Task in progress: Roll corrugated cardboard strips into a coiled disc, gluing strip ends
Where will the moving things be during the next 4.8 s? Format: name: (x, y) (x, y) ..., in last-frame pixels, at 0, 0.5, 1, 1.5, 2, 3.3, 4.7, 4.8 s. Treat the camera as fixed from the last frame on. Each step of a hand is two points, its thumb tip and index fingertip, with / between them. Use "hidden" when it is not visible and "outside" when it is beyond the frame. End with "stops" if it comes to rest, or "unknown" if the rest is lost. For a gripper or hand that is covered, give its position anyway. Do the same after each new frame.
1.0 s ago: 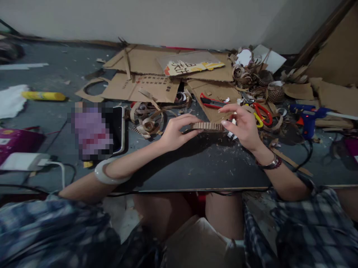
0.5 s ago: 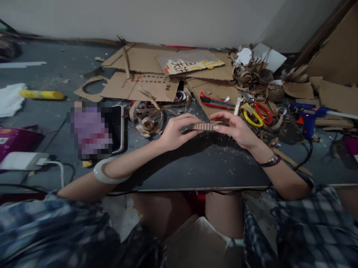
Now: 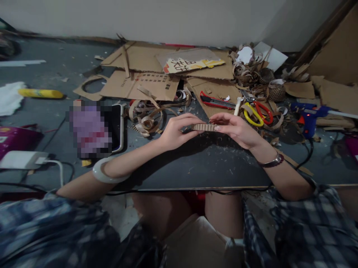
right hand: (215, 128)/(211, 120) (212, 130)/(210, 122) (213, 132)/(209, 122) (225, 113)/(213, 121) (226, 113)/(215, 122) (225, 116)/(213, 123) (226, 114)/(213, 118) (228, 112)/(213, 114)

